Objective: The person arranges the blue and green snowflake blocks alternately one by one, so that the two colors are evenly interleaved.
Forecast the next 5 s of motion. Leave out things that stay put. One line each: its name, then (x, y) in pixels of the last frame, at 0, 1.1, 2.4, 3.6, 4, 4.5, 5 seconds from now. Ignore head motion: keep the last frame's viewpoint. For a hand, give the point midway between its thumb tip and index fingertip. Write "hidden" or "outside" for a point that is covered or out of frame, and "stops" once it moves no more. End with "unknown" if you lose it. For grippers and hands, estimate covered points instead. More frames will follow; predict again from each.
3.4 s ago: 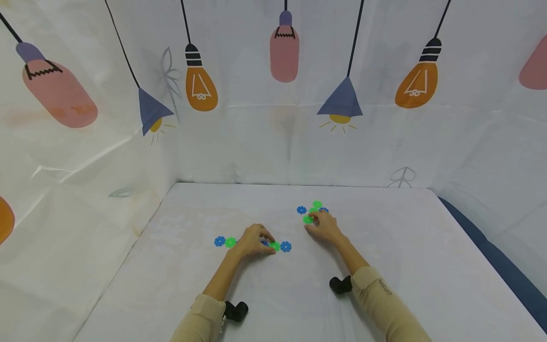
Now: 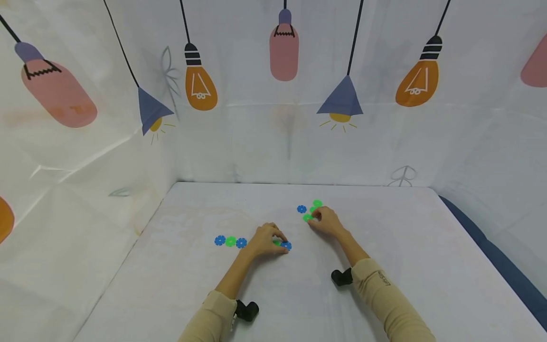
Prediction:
green snowflake block: (308, 218) (306, 217) (306, 219) (304, 224) (300, 240) (297, 244) (296, 245)
right hand: (312, 221) (312, 222) (308, 222) (307, 228) (303, 243) (300, 249) (299, 249)

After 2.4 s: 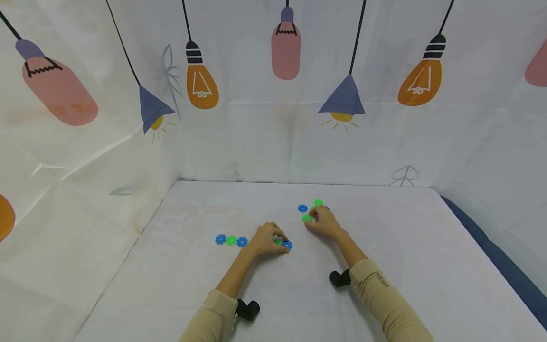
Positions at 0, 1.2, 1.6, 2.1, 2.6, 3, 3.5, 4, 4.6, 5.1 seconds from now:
green snowflake block: (307, 219) (305, 224) (301, 240) (298, 244) stops
right hand: (309, 221) (309, 227) (304, 243) (301, 249) (300, 248) (300, 248) (313, 232) (330, 216) stops

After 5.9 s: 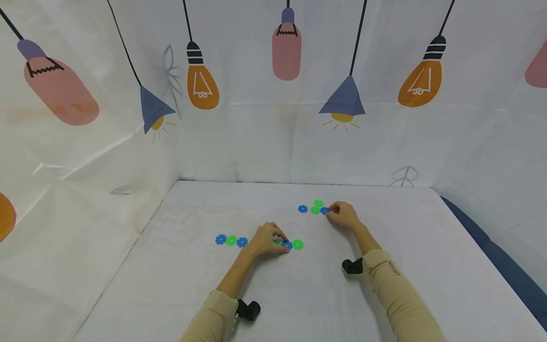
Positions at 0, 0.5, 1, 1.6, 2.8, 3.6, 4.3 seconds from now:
blue snowflake block: (325, 211) (325, 211) (325, 211) (324, 211) (325, 217) (311, 239) (308, 242)
right hand: (331, 213) (331, 215) (332, 214) (331, 214) (331, 220) (317, 243) (314, 247)

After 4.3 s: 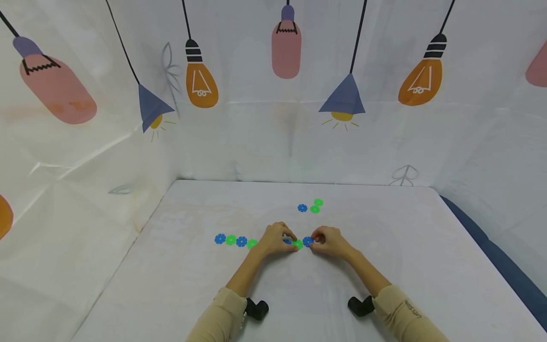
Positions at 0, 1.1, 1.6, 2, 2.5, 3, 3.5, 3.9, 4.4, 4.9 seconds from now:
right hand: (313, 246) (318, 233) (323, 217) (321, 215) (319, 214) (320, 213) (318, 212) (315, 209) stops

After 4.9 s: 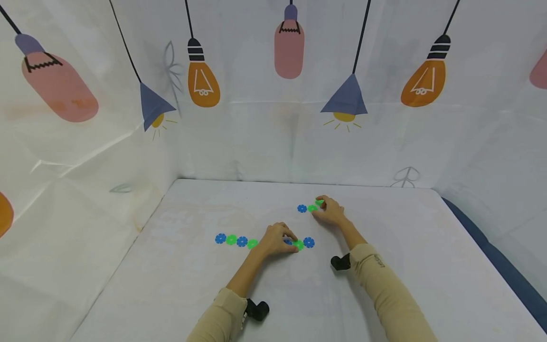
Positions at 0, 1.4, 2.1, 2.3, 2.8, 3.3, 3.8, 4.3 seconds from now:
left hand: (299, 249) (299, 248) (299, 248) (299, 248) (299, 248) (299, 248) (302, 246) (311, 248)

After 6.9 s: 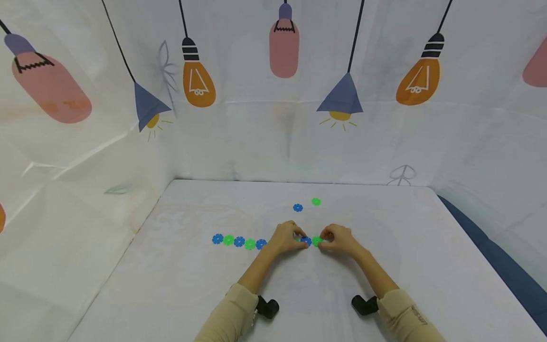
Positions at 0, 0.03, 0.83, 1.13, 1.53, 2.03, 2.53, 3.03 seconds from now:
right hand: (323, 246) (323, 246) (324, 243) (327, 231) (324, 216) (313, 213) (307, 209) (305, 209)

